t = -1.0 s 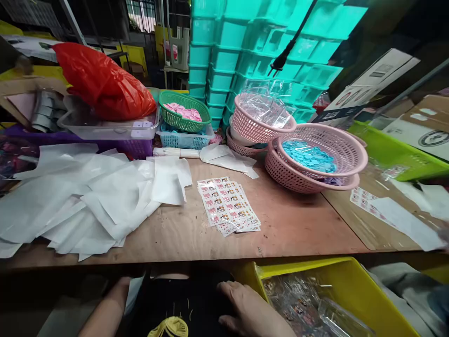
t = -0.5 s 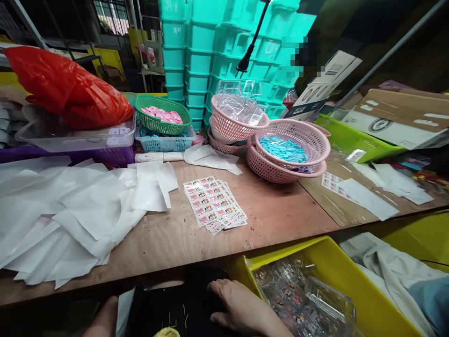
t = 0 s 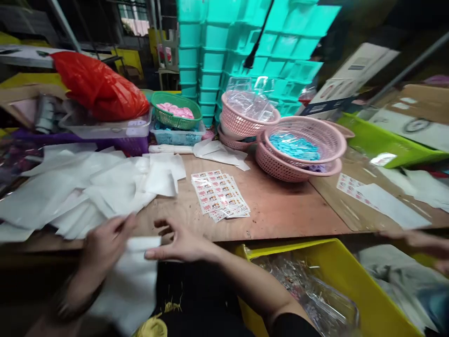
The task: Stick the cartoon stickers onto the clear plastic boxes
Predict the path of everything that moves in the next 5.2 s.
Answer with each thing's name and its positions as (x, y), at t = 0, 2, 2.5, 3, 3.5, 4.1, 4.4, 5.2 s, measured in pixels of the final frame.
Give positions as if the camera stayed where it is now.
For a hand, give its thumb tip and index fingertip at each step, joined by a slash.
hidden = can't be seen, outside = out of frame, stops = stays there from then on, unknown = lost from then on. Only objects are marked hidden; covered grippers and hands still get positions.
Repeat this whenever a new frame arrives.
white backing paper sheet: (132, 281) (130, 174) (105, 173) stops
clear plastic box: hidden hidden (186, 174) (190, 195) (194, 196) (198, 198) (200, 198) (193, 202)
cartoon sticker: hidden hidden hidden (191, 196) (210, 177) (198, 182) (209, 176) (194, 202)
left hand: (144, 212)/(139, 226) (178, 176)/(162, 158) (190, 180)/(186, 169) (184, 187)/(187, 184) unknown
right hand: (153, 256)/(159, 227) (272, 102)/(297, 97) (236, 177)/(243, 171) (197, 189)/(204, 194) (216, 177)/(217, 180) (206, 177)/(206, 180) (211, 176)/(215, 179) (199, 194)/(206, 200)

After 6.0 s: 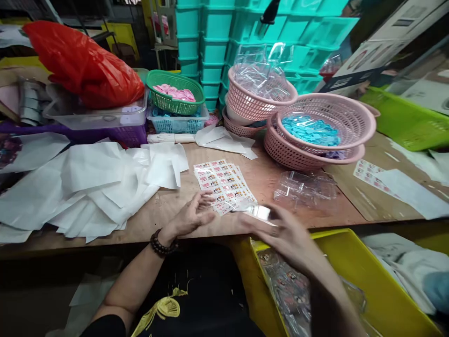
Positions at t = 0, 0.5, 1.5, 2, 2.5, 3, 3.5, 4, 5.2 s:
cartoon sticker sheet: (216, 183) (218, 186) (239, 197) (230, 202) (185, 190) (164, 235) (187, 251) (189, 262) (188, 249)
clear plastic box: hidden hidden hidden (297, 195) (249, 191) (196, 187) stops
left hand: (214, 208)/(211, 190) (227, 206)/(222, 183) (216, 181)/(211, 175) (231, 196)/(222, 176) (178, 184)/(179, 176) (156, 231)/(167, 218) (182, 230)/(174, 204) (191, 232)/(192, 232) (198, 238)/(186, 247)

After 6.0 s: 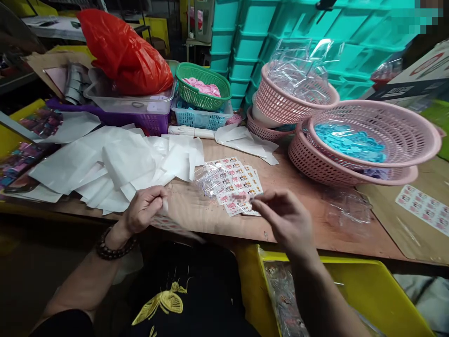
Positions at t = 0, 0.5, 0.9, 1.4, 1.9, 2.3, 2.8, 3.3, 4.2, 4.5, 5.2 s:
cartoon sticker sheet: (172, 225) (184, 220) (186, 217) (185, 217) (186, 218) (186, 215) (186, 222) (178, 237) (194, 222) (202, 229) (196, 237)
cartoon sticker: (242, 197) (217, 175) (217, 178) (218, 179) (219, 180) (219, 182) (222, 188) hidden hidden hidden hidden
left hand: (168, 198)/(167, 205) (214, 196)/(207, 177) (212, 195)/(210, 178) (213, 195)/(210, 180) (213, 196)/(210, 180) (214, 195)/(216, 182) (215, 202)/(219, 191) (190, 194)/(190, 184) (189, 212)/(191, 210) (196, 215)/(197, 212) (206, 221)/(202, 209)
right hand: (249, 204)/(254, 203) (215, 169)/(225, 170) (215, 172)/(225, 173) (217, 173)/(225, 173) (217, 175)/(226, 174) (222, 178)/(226, 177) (220, 179)/(224, 185) (213, 192)/(208, 173) (209, 212)/(216, 197) (205, 210)/(209, 219) (210, 213)/(206, 213)

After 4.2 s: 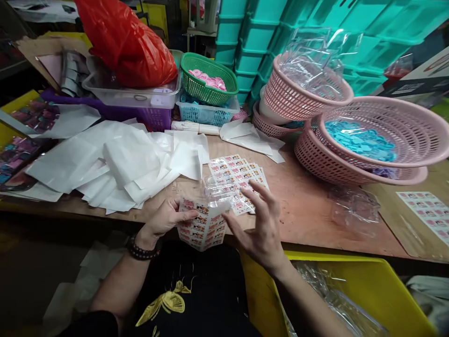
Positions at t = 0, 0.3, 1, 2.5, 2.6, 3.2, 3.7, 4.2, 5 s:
cartoon sticker sheet: (203, 225) (215, 233) (206, 240) (223, 217) (223, 217) (217, 218) (193, 231) (198, 229) (209, 217)
clear plastic box: (220, 190) (220, 190) (220, 190) (220, 184) (220, 184) (222, 190) (215, 181) (211, 185) (214, 187)
left hand: (199, 214)/(199, 211) (207, 218)/(206, 214) (217, 223)/(211, 211) (214, 218)/(214, 217) (214, 218)/(214, 217) (210, 215)/(211, 217) (200, 220)/(209, 192) (201, 214)/(210, 194) (198, 201)/(202, 202)
right hand: (221, 215)/(228, 199) (219, 213)/(222, 222) (221, 215)/(216, 215) (218, 175)/(228, 176) (218, 175)/(228, 176) (222, 196)/(234, 200) (215, 195)/(209, 180) (214, 197)/(207, 191) (230, 206)/(230, 179)

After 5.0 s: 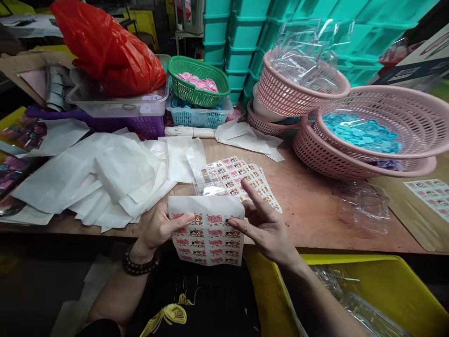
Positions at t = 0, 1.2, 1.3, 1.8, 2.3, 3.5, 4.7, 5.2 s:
cartoon sticker sheet: (207, 230) (206, 244) (205, 240) (216, 236) (212, 228) (207, 234) (213, 261) (231, 268)
clear plastic box: (210, 184) (210, 184) (210, 184) (210, 184) (210, 184) (207, 188) (243, 212) outside
cartoon sticker: hidden (213, 226) (214, 225) (225, 189) (211, 188) (210, 190) hidden hidden
left hand: (194, 214)/(199, 213) (206, 228)/(204, 232) (207, 228)/(203, 234) (202, 231)/(200, 232) (200, 223)/(199, 224) (201, 222)/(202, 224) (191, 249)/(208, 251) unknown
right hand: (228, 218)/(226, 187) (223, 226)/(226, 229) (227, 222)/(223, 220) (226, 187)/(231, 191) (206, 183)/(216, 187) (210, 187)/(215, 189) (245, 193)/(248, 189) outside

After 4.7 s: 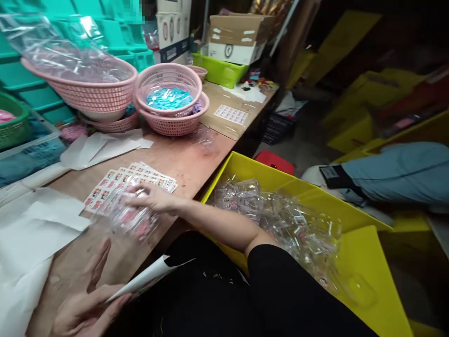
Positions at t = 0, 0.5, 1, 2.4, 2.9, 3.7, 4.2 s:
cartoon sticker sheet: (147, 278) (160, 265) (173, 251) (159, 239) (144, 289) (92, 326) (96, 318)
clear plastic box: (132, 217) (256, 179) hidden hidden hidden hidden hidden
clear plastic box: hidden hidden hidden (205, 139) (109, 217) (92, 243) (92, 242)
right hand: (120, 202)/(130, 193) (260, 162)/(263, 162) (180, 241)/(178, 237) (201, 140)/(217, 130) (106, 232)/(133, 199) (71, 242)/(98, 230) (75, 240)/(98, 229)

